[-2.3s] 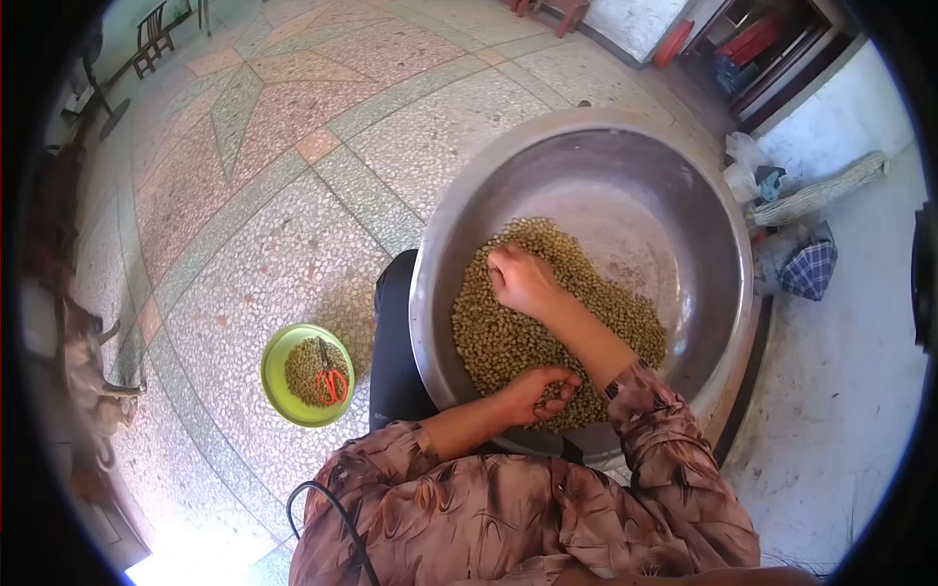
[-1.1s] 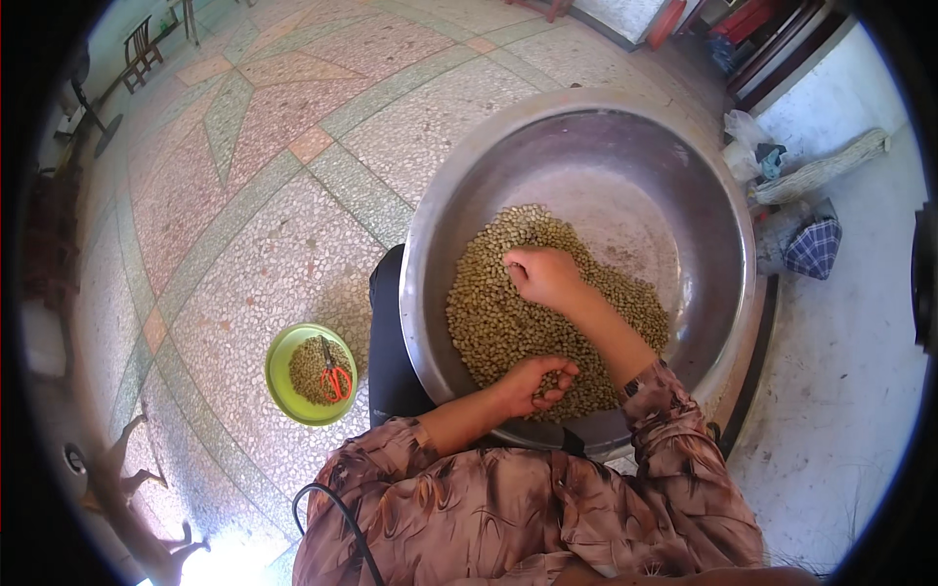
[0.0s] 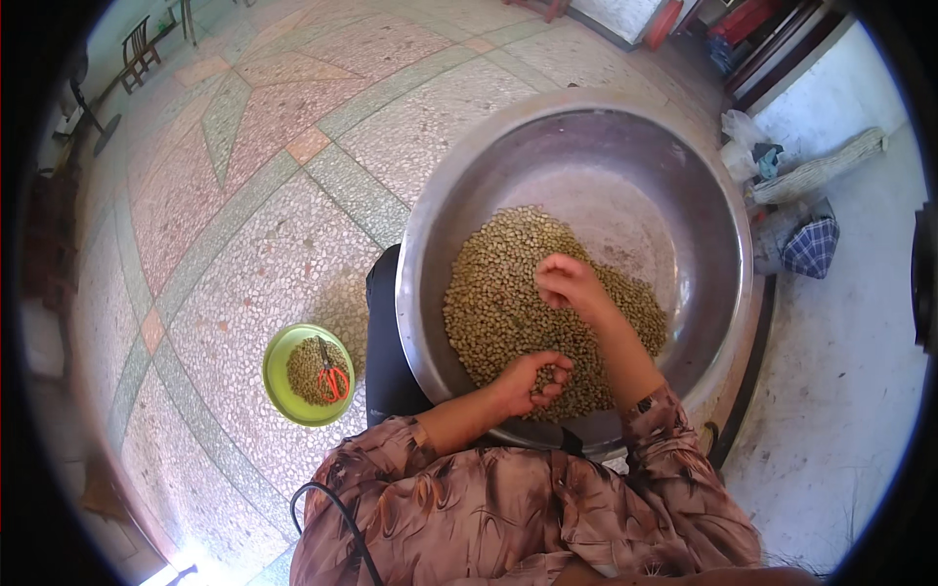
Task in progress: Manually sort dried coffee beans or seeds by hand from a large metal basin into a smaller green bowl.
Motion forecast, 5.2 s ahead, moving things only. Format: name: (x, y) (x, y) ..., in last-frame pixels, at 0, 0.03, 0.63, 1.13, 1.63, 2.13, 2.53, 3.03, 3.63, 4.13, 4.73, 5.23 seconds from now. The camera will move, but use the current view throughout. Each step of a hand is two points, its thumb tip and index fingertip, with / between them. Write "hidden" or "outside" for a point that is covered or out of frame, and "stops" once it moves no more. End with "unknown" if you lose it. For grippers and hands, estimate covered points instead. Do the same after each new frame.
handful of dried beans: (544, 378) (543, 375) (545, 379) (545, 380) (543, 380) (539, 375) (544, 379) (542, 378) (538, 375) (533, 372) (543, 398) (540, 396)
left hand: (560, 358)/(568, 368) (556, 356)/(565, 366) (557, 357)/(568, 367) (558, 357)/(569, 367) (557, 357)/(566, 367) (545, 346)/(557, 357) (555, 356)/(564, 363) (551, 356)/(557, 362) (545, 351)/(553, 357) (543, 350)/(549, 359) (567, 385)/(569, 398) (569, 398)/(571, 411)
right hand: (540, 283)/(538, 281) (549, 287)/(546, 286) (520, 277)/(515, 271) (512, 284)/(504, 276) (505, 295)/(505, 287) (531, 308)/(523, 308) (487, 287)/(492, 277) (478, 285)/(487, 276) (479, 285)/(482, 274) (537, 268)/(534, 279) (489, 301)/(482, 288) (488, 348)/(481, 340)

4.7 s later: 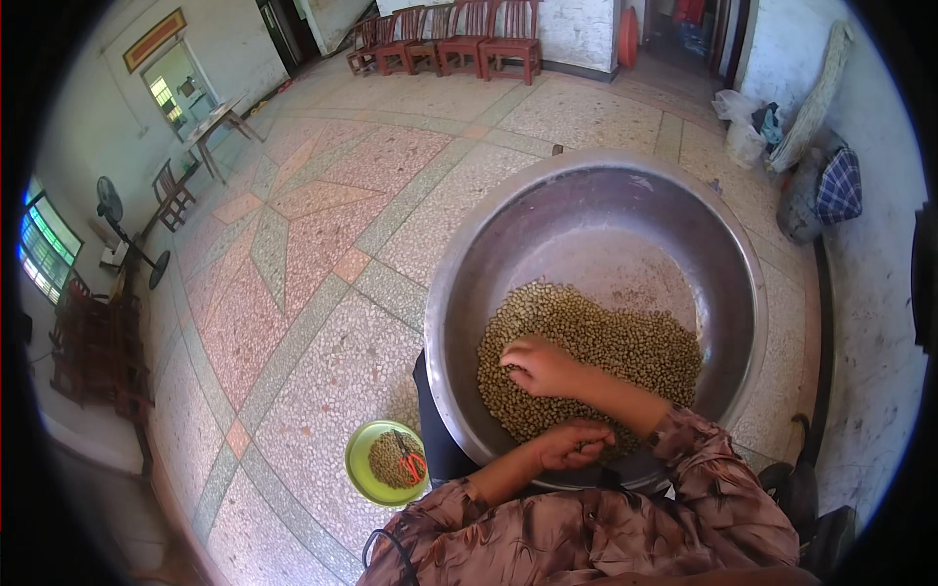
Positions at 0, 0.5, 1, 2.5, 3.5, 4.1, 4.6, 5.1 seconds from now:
handful of dried beans: (583, 445) (581, 444) (578, 444) (579, 440) (578, 437) (577, 434) (570, 422) (569, 423)
left hand: (604, 429)/(609, 440) (608, 441)/(612, 452) (600, 428)/(607, 438) (597, 423)/(603, 432) (594, 419)/(601, 428) (592, 415)/(600, 424) (573, 395)/(588, 405) (576, 400)/(586, 404)
right hand: (516, 372)/(508, 362) (529, 412)/(521, 407) (565, 358)/(564, 351) (568, 328)/(564, 321) (560, 350)/(556, 344) (561, 345)/(560, 334) (569, 378)/(562, 380) (537, 313)/(532, 306)

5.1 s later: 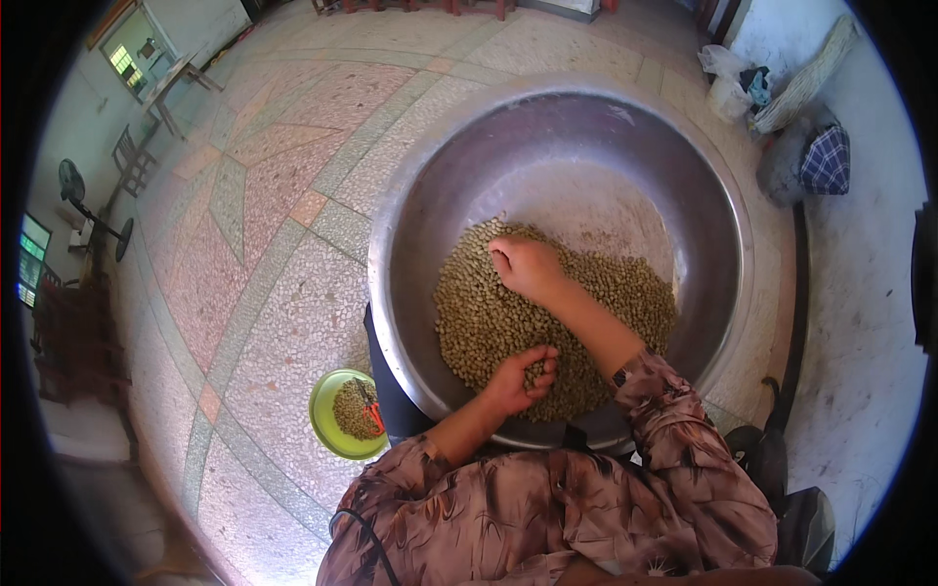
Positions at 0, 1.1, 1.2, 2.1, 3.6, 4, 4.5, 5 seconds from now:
handful of dried beans: (533, 374) (533, 371) (531, 370) (534, 376) (557, 399) (556, 398) (556, 396) (545, 381)
left hand: (540, 349)/(551, 354) (540, 348)/(553, 353) (536, 344)/(550, 351) (544, 351)/(557, 355) (575, 382)/(584, 390) (576, 383)/(587, 386) (574, 381)/(581, 385) (553, 352)/(565, 363)
right hand: (497, 253)/(491, 246) (546, 264)/(548, 279) (536, 289)/(540, 303) (539, 273)/(534, 265) (482, 320)/(474, 311) (482, 322)/(477, 315) (476, 329)/(469, 321) (558, 351)/(549, 352)

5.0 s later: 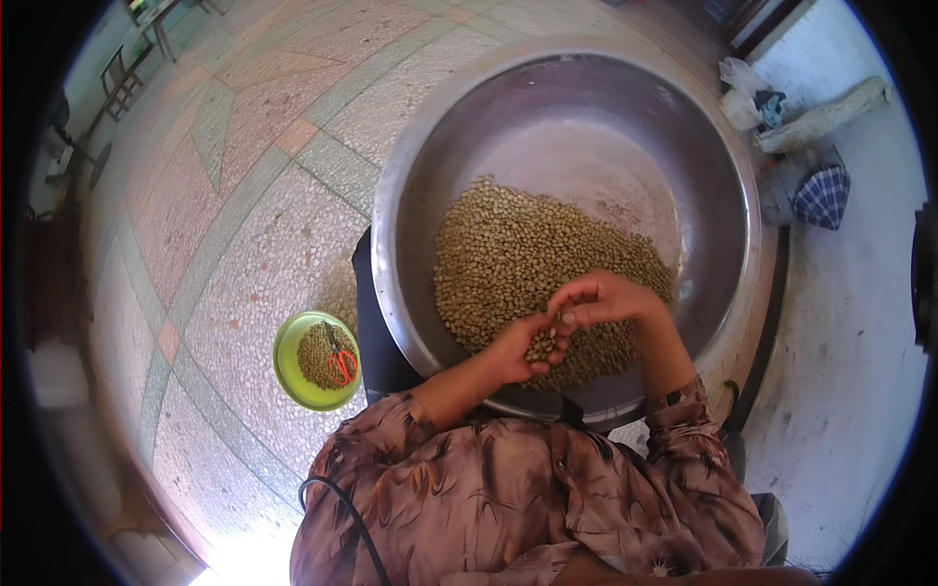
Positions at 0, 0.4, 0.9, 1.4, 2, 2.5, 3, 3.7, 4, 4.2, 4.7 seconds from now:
handful of dried beans: (541, 346) (539, 392) (539, 378) (535, 357) (531, 354) (531, 355) (531, 354) (529, 353) (530, 354) (529, 353) (531, 345)
left hand: (553, 317)/(563, 330) (569, 383)/(564, 404) (566, 366)/(566, 385) (557, 341)/(564, 354) (554, 337)/(564, 338) (553, 339)/(563, 340) (553, 338)/(563, 339) (549, 335)/(559, 337) (549, 335)/(557, 337) (547, 334)/(555, 336) (547, 322)/(559, 330)
right hand: (566, 316)/(555, 316) (523, 383)/(506, 375) (530, 277)/(520, 250) (587, 247)/(581, 235) (553, 273)/(548, 266) (543, 291)/(537, 275) (542, 285)/(542, 280) (536, 289)/(538, 280) (535, 296)/(534, 281) (534, 295)/(532, 281) (567, 273)/(552, 271)

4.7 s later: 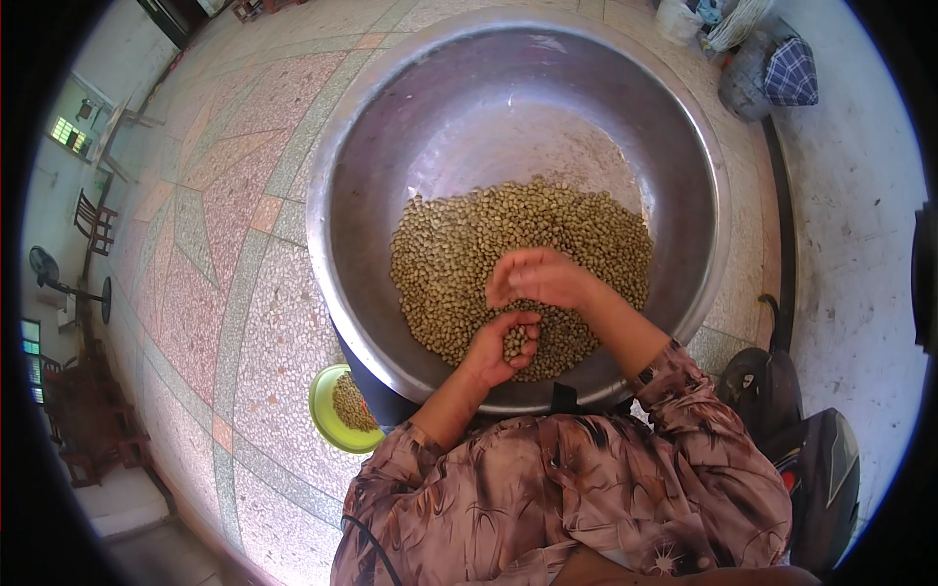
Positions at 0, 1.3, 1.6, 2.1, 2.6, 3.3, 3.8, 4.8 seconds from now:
right hand: (516, 264)/(502, 267) (482, 261)/(483, 254) (494, 254)/(497, 254) (490, 256)/(485, 240) (489, 256)/(485, 254) (484, 285)/(475, 278) (478, 292)/(470, 280) (494, 253)/(483, 233)

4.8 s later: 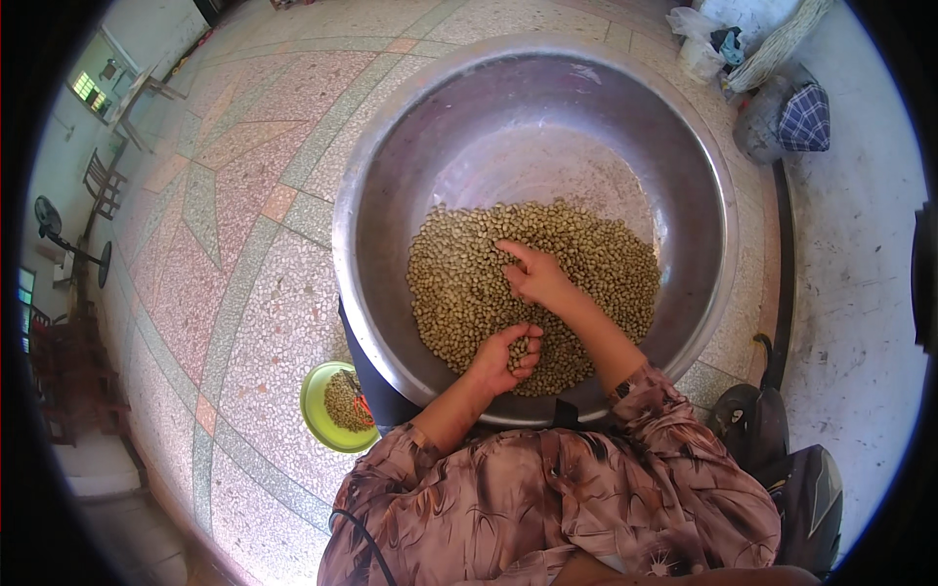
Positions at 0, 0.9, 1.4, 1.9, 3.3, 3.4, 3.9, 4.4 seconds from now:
right hand: (509, 268)/(500, 248) (502, 254)/(497, 233) (497, 257)/(497, 242) (497, 260)/(498, 249) (545, 301)/(543, 306) (562, 259)/(555, 258) (564, 259)/(560, 244) (551, 274)/(550, 256)

